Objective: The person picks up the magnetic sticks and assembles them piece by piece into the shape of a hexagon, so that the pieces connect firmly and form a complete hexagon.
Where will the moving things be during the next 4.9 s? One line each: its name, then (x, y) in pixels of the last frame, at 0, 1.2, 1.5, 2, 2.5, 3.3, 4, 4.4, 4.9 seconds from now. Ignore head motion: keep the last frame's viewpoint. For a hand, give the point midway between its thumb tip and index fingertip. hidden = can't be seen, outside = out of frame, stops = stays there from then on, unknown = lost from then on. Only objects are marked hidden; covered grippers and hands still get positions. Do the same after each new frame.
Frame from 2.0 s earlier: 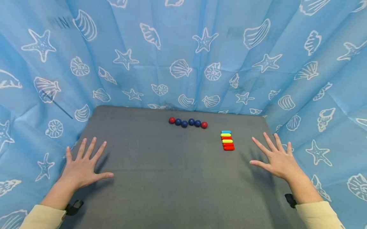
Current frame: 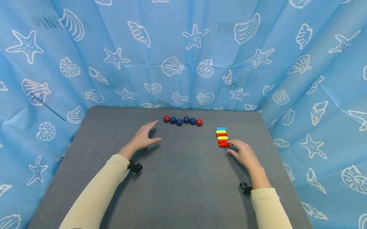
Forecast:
red magnetic ball: (166, 119) (167, 119) (163, 122) (163, 134) (169, 147) (174, 149) (177, 150) (177, 150) (174, 155)
red magnetic stick: (224, 145) (224, 145) (224, 145) (224, 145) (224, 147) (213, 148) (189, 150) (186, 152) (182, 154)
left hand: (163, 130) (172, 119) (169, 122) (169, 135) (175, 147) (180, 149) (183, 150) (184, 151) (186, 154)
right hand: (231, 147) (228, 148) (228, 148) (228, 148) (228, 148) (217, 149) (193, 151) (190, 152) (187, 153)

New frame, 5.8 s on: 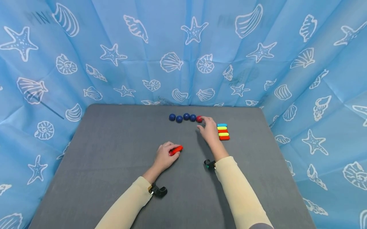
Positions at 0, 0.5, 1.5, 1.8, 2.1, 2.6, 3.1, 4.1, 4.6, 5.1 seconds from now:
red magnetic ball: (199, 119) (200, 119) (186, 141) (184, 143) (184, 144) (185, 145) (184, 145) (181, 144) stops
red magnetic stick: (224, 138) (224, 138) (224, 138) (224, 138) (224, 138) (224, 138) (224, 138) (224, 138) (221, 142) (198, 146)
right hand: (202, 122) (202, 119) (188, 142) (187, 144) (186, 145) (187, 146) (187, 145) (227, 139) (223, 143) (200, 146)

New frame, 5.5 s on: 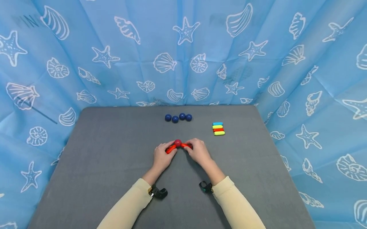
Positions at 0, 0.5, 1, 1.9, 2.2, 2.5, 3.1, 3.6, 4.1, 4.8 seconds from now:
red magnetic stick: (171, 149) (172, 150) (170, 162) (169, 162) (169, 162) (169, 162) (169, 162) (169, 162) (169, 162) (168, 166)
red magnetic ball: (178, 143) (177, 143) (174, 149) (171, 149) (171, 149) (171, 149) (171, 149) (171, 148) (171, 149) hidden
red magnetic stick: (186, 146) (186, 145) (183, 149) (181, 147) (180, 147) (180, 147) (180, 147) (180, 146) (180, 147) (177, 149)
dark blue magnetic ball: (189, 117) (189, 117) (189, 117) (189, 117) (189, 118) (190, 120) (192, 135) (190, 144) (189, 145) (185, 145)
right hand: (188, 146) (188, 146) (185, 148) (194, 120) (192, 117) (192, 120) (194, 134) (193, 143) (191, 145) (187, 145)

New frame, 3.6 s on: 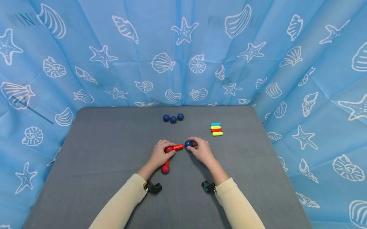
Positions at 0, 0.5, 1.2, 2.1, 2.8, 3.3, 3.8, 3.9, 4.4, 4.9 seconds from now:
dark blue magnetic ball: (188, 144) (187, 146) (183, 146) (179, 146) stops
yellow magnetic stick: (217, 134) (217, 134) (217, 134) (217, 134) (217, 134) (216, 135) (217, 139) (214, 139) (197, 143) (189, 147)
right hand: (191, 144) (189, 146) (186, 146) (205, 138) (217, 135) (220, 136) (219, 139) (216, 140) (199, 143) (190, 147)

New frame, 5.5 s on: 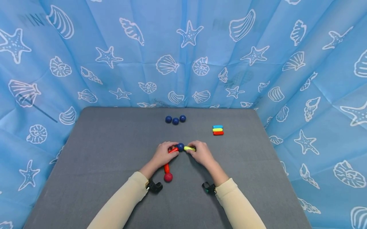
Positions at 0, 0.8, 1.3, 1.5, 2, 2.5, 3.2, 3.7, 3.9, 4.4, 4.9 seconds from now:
red magnetic ball: (168, 177) (170, 180) (177, 181) (178, 181) stops
red magnetic stick: (167, 169) (167, 170) (170, 172) (171, 172) (171, 175) stops
red magnetic stick: (174, 150) (174, 150) (171, 156) (170, 158) (167, 163) stops
dark blue magnetic ball: (181, 147) (178, 147) (175, 147) (175, 147) (173, 149) stops
yellow magnetic stick: (189, 148) (187, 147) (184, 147) (183, 148) (181, 148) stops
dark blue magnetic ball: (183, 118) (183, 118) (183, 118) (183, 118) (183, 118) (183, 118) (183, 118) (183, 119) (186, 122) (187, 129) (189, 140)
right hand: (191, 149) (188, 148) (185, 148) (185, 148) (188, 142) (195, 132) (190, 119) (185, 120) (187, 122) (189, 129) (191, 140)

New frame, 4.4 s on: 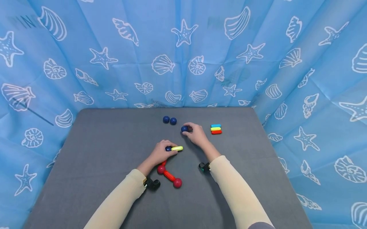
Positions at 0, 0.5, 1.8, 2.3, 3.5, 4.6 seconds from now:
dark blue magnetic ball: (185, 129) (187, 140) (182, 146) (179, 143) stops
red magnetic stick: (216, 132) (216, 132) (216, 132) (216, 132) (217, 135) (193, 143)
right hand: (187, 129) (189, 140) (187, 146) (195, 142) (220, 136) (195, 144)

